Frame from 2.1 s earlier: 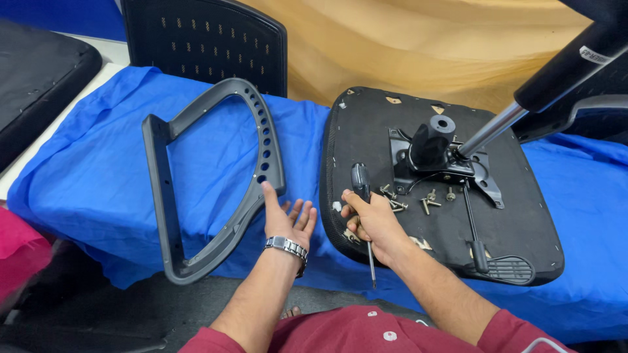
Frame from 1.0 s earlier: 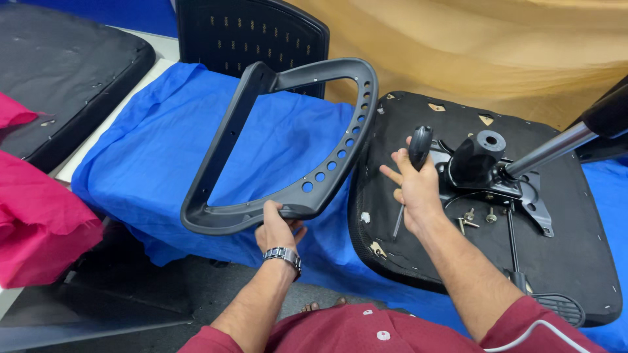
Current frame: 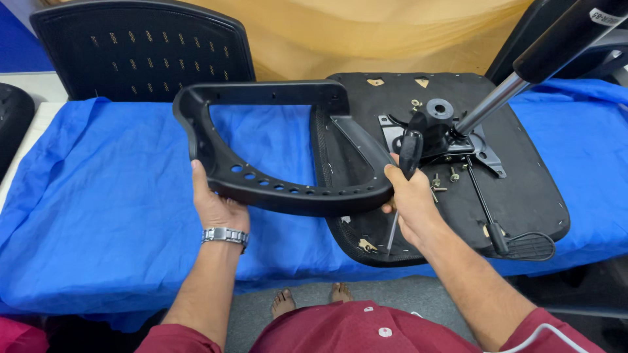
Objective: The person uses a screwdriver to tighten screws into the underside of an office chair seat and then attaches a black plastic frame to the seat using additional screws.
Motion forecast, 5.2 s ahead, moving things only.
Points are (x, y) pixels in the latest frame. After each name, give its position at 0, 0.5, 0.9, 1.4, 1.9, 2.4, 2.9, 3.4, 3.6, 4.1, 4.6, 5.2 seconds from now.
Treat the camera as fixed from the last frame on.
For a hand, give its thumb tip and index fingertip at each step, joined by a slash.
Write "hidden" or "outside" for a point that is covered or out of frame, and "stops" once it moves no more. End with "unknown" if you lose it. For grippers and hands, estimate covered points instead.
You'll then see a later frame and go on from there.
black plastic armrest frame: (245, 176) (244, 170) (229, 174) stops
black-handled screwdriver: (406, 174) (413, 178) (416, 132) (387, 124) (374, 105) (356, 101) (342, 98) (334, 91) (331, 94) (331, 96) (336, 94) (342, 97)
left hand: (190, 163)/(213, 154) (286, 191)/(249, 189) (278, 202)/(223, 209) (320, 166)/(319, 157) (336, 159)/(339, 154) (338, 161)/(340, 156) (338, 150)/(337, 142) (339, 147)/(334, 141) (339, 148)/(337, 140) (344, 153)/(336, 148) stops
right hand: (389, 167)/(385, 157) (393, 162)/(396, 172) (415, 112)/(395, 133) (361, 126)/(373, 121) (351, 110)/(360, 116) (337, 109)/(348, 114) (328, 116)/(338, 107) (327, 110)/(337, 95) (325, 112)/(326, 101) (324, 117)/(329, 98) (324, 113)/(335, 102) (332, 113)/(343, 100)

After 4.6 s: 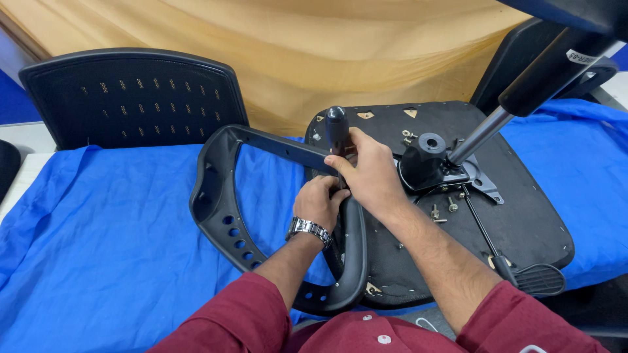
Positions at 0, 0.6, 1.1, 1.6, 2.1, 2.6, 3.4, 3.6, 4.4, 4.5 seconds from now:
right hand: (328, 160)/(338, 148) (336, 159)/(346, 146) (336, 161)/(349, 144) (332, 162)/(348, 148) (329, 164)/(346, 151) (331, 160)/(345, 147) (336, 154)/(348, 142) (332, 155)/(347, 140) stops

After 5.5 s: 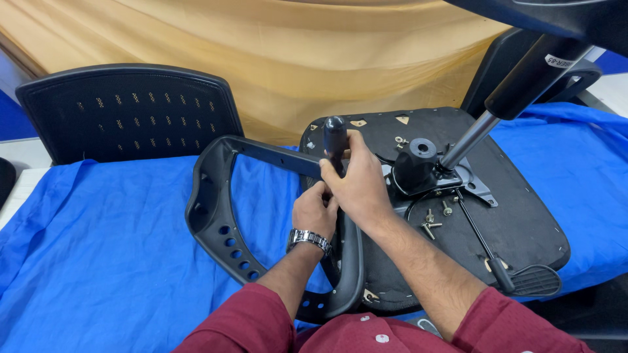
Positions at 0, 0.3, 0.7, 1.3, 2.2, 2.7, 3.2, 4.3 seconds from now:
right hand: (324, 161)/(338, 140) (323, 161)/(334, 137) (323, 163)/(334, 146) (325, 162)/(337, 146) (326, 157)/(339, 140) (323, 162)/(335, 148) stops

